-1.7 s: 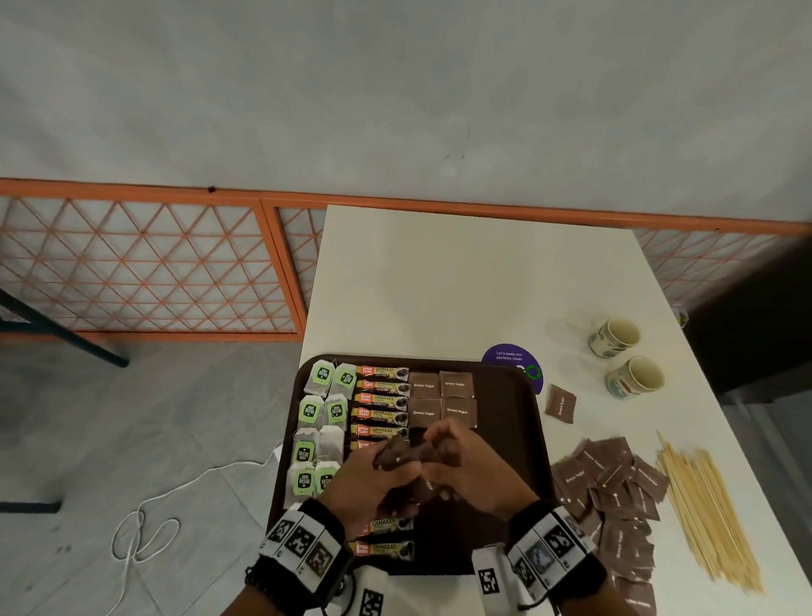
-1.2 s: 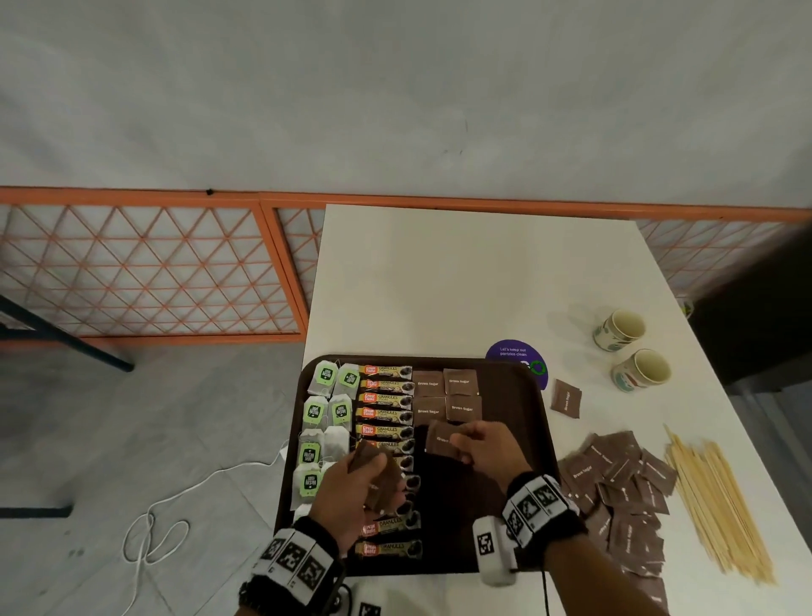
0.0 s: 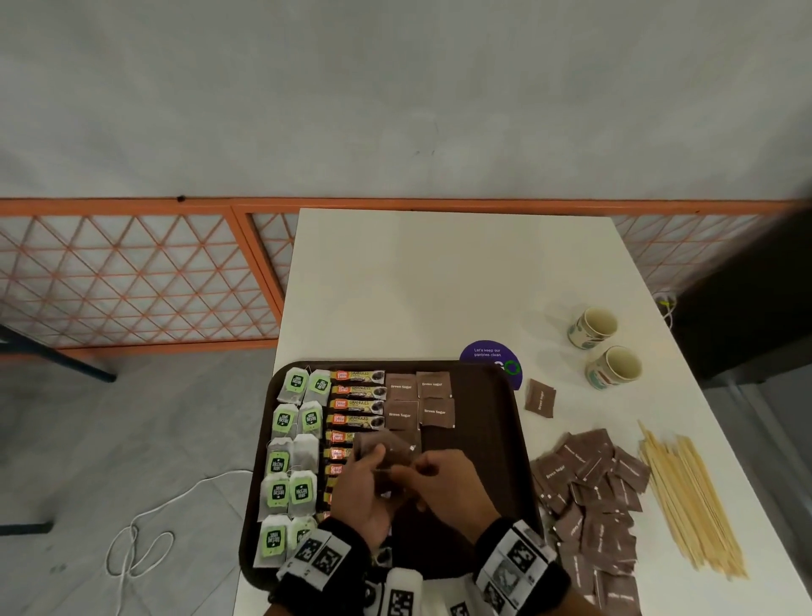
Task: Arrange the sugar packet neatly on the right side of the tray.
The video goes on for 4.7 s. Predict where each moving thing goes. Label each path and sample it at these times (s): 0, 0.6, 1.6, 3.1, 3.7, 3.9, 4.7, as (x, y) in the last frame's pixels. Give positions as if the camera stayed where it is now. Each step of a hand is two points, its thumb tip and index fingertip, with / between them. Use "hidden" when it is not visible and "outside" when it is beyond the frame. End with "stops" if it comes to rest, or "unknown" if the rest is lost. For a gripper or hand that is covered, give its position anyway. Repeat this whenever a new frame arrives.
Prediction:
brown sugar packet: hidden hidden (325, 476) (440, 479) stops
bunch of brown sugar packets: (384, 453) (346, 457) hidden hidden hidden hidden hidden
left hand: (382, 448)/(391, 440) (336, 450)/(346, 440) (320, 478)/(329, 475) (387, 487)/(387, 504) (529, 498)/(531, 509) (570, 475)/(584, 483) (575, 459)/(611, 455)
right hand: (394, 467)/(408, 485) (446, 442)/(458, 454) (410, 478)/(418, 490) (447, 481)/(455, 485) (605, 541)/(605, 491) (610, 530)/(613, 527) (606, 534)/(595, 515)

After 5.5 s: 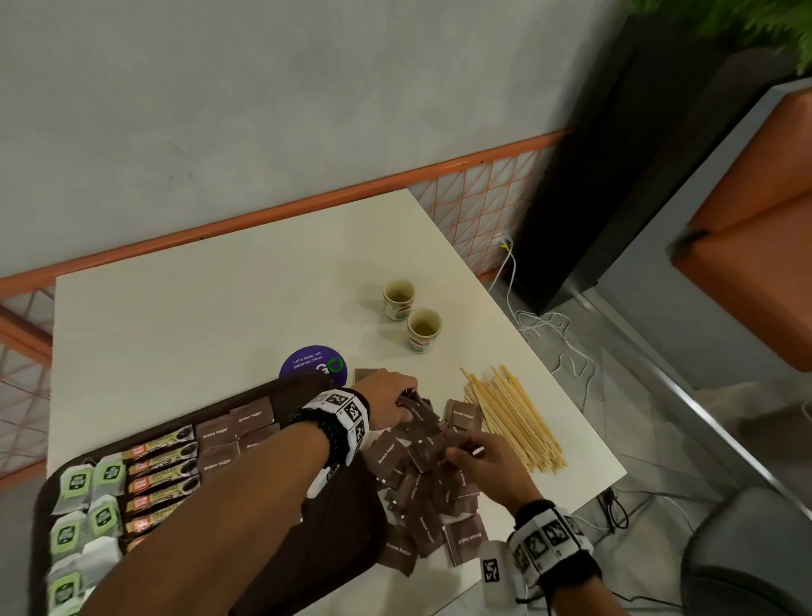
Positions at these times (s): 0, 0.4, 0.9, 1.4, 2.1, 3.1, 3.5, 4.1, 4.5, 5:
bunch of brown sugar packets: (416, 409) (368, 406) (235, 491) (185, 541) (116, 587) (197, 548) (158, 540) (202, 561) (197, 571) (144, 563)
brown sugar packet: hidden hidden hidden hidden hidden (220, 498) (278, 539) (267, 556) stops
brown sugar packet: hidden hidden hidden hidden hidden hidden hidden hidden (183, 547) (248, 569)
left hand: (410, 415)/(409, 402) (374, 419)/(370, 405) (213, 439)/(255, 450) (162, 528)/(201, 524) (103, 579)/(131, 552) (192, 516)/(198, 520) (142, 520)/(156, 521) (181, 554)/(190, 546) (202, 556)/(199, 562) (139, 544)/(145, 539)
right hand: (449, 451)/(435, 453) (389, 414)/(386, 414) (248, 480)/(251, 480) (185, 509)/(189, 513) (244, 566)/(266, 561) (202, 524)/(217, 503) (283, 518)/(281, 524) (223, 539)/(236, 540) (209, 535)/(213, 533) (283, 550)/(295, 547)

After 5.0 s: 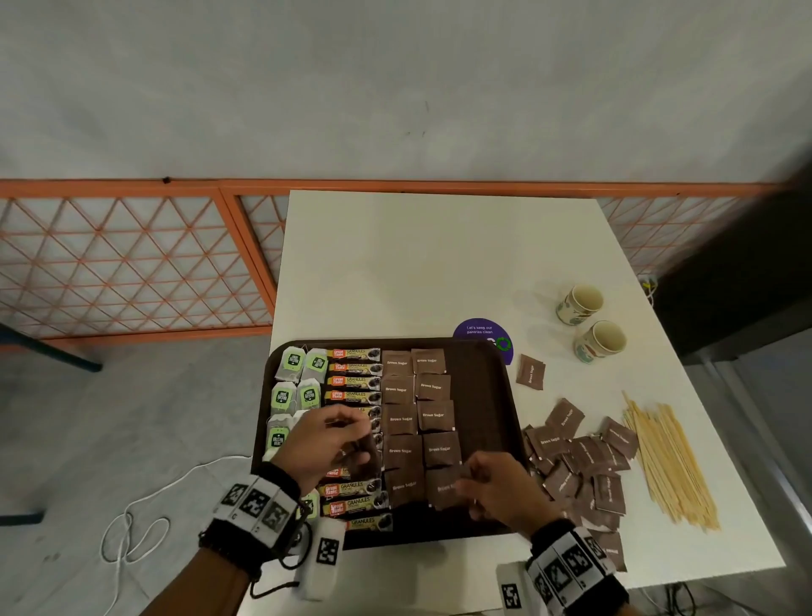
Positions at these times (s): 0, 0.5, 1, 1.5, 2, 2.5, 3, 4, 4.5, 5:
bunch of brown sugar packets: (368, 445) (364, 457) (380, 460) (413, 467) (394, 453) (378, 441) hidden hidden hidden hidden
brown sugar packet: (445, 486) (416, 508) (406, 511) stops
brown sugar packet: hidden hidden hidden (444, 451) (465, 494) (447, 504) stops
brown sugar packet: hidden hidden hidden hidden hidden hidden (414, 460) (406, 484) stops
left hand: (367, 429)/(370, 427) (359, 448)/(366, 434) (369, 453)/(378, 436) (426, 436)/(426, 442) (420, 466)/(424, 457) (400, 463)/(395, 438) (413, 499)/(411, 450) (354, 470)/(340, 483) (402, 465)/(391, 475) (529, 438)/(522, 443)
right hand: (458, 484)/(467, 486) (441, 500)/(449, 507) (436, 486)/(442, 498) (452, 455)/(453, 436) (474, 493)/(480, 499) (462, 504)/(478, 501) (427, 457)/(423, 467) (419, 480)/(424, 490) (549, 483)/(556, 491) (567, 457)/(596, 437)

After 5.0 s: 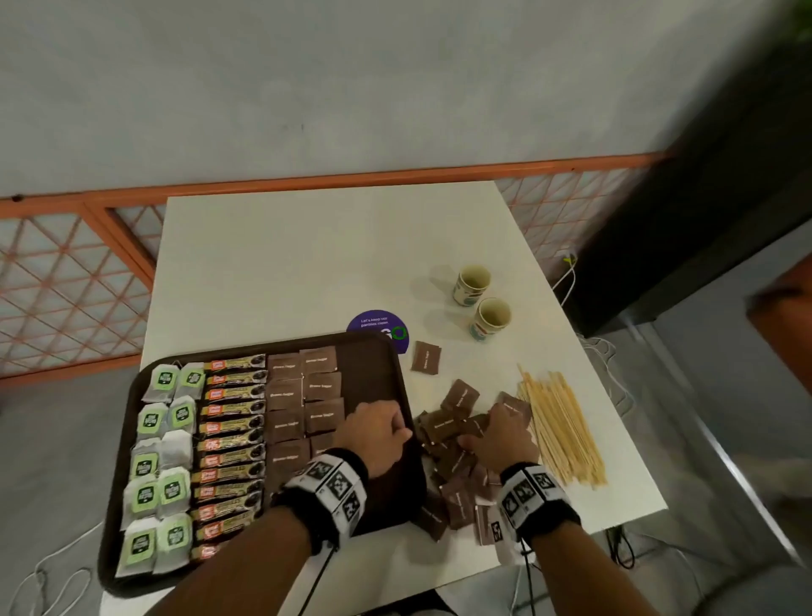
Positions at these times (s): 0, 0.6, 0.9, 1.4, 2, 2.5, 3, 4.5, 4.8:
bunch of brown sugar packets: hidden hidden hidden (335, 396) (266, 410) (240, 431) (251, 438) hidden hidden
brown sugar packet: hidden (507, 423) (493, 420) (415, 424) (313, 430) (324, 483) stops
brown sugar packet: hidden hidden hidden hidden hidden hidden hidden (303, 435) (327, 442)
left hand: (408, 425)/(400, 431) (441, 413)/(435, 400) (447, 403)/(442, 406) (343, 385)/(339, 379) (265, 402)/(258, 396) (235, 425)/(233, 418) (249, 430)/(244, 422) (292, 443)/(298, 444) (247, 439)/(237, 463)
right hand: (461, 438)/(492, 413) (502, 432)/(496, 425) (497, 418)/(480, 422) (357, 399)/(352, 381) (333, 423)/(325, 421) (340, 479)/(341, 481) (305, 425)/(310, 429) (315, 431)/(313, 432) (335, 434)/(341, 431)

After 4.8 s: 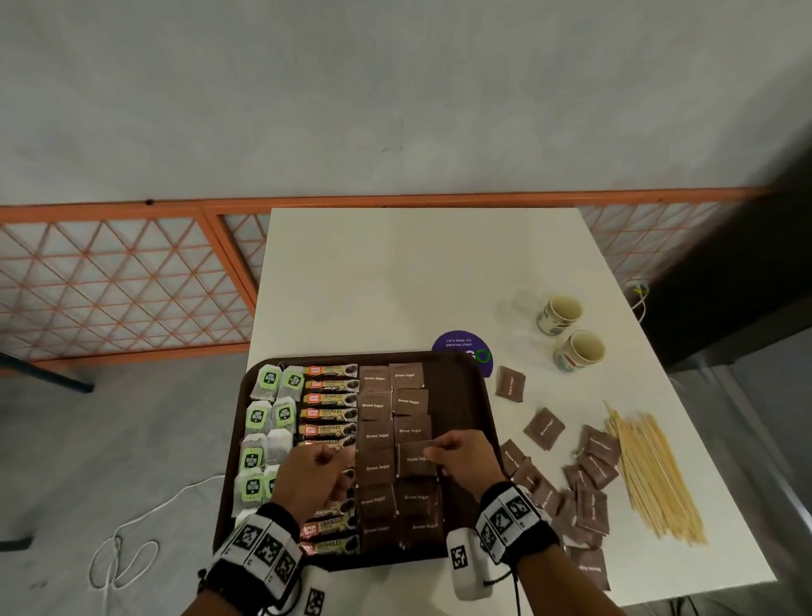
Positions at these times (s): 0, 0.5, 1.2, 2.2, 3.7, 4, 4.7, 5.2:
bunch of brown sugar packets: hidden hidden hidden (500, 413) (332, 443) (295, 433) (334, 446) (346, 439)
left hand: (352, 448)/(343, 470) (472, 440)/(469, 450) (545, 504)/(548, 457) (504, 423)/(509, 414) (337, 446)/(344, 428) (301, 438)/(301, 419) (347, 448)/(349, 443) (347, 452)/(354, 434)
right hand: (425, 452)/(429, 449) (567, 441)/(573, 444) (588, 443)/(602, 448) (532, 467)/(543, 451) (387, 446)/(393, 457) (384, 433)/(388, 438) (418, 439)/(418, 444) (379, 422)/(382, 425)

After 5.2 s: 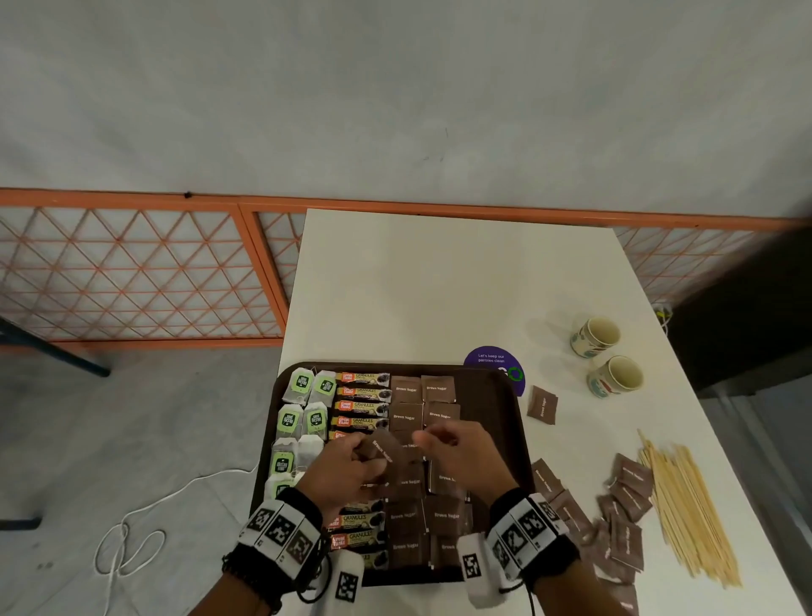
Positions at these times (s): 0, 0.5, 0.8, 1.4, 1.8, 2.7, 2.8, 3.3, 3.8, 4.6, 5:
brown sugar packet: (542, 405) (542, 405) (542, 405) (542, 405) (543, 405) (574, 420) stops
brown sugar packet: hidden (404, 440) (414, 420) (405, 414) stops
pile of brown sugar packets: (603, 523) (603, 523) (603, 523) (603, 523) (603, 523) (603, 523) (603, 523) (603, 516) (625, 532) (650, 537) (648, 543)
left hand: (384, 466)/(391, 447) (386, 455)/(389, 461) (351, 449)/(345, 463) (377, 452)/(370, 469) (459, 459)/(452, 473) (570, 471)/(564, 451) (560, 476)/(567, 449) (558, 476)/(570, 443) (554, 567)/(575, 508) (638, 523)/(612, 491) (624, 522)/(602, 503)
right hand: (417, 437)/(418, 440) (408, 442)/(405, 447) (420, 427)/(428, 436) (445, 414)/(452, 418) (547, 406)/(551, 387) (600, 445)/(605, 435) (611, 504)/(611, 500) (559, 548)/(568, 503) (607, 580)/(613, 564) (635, 539)/(633, 525) (632, 551)/(629, 530)

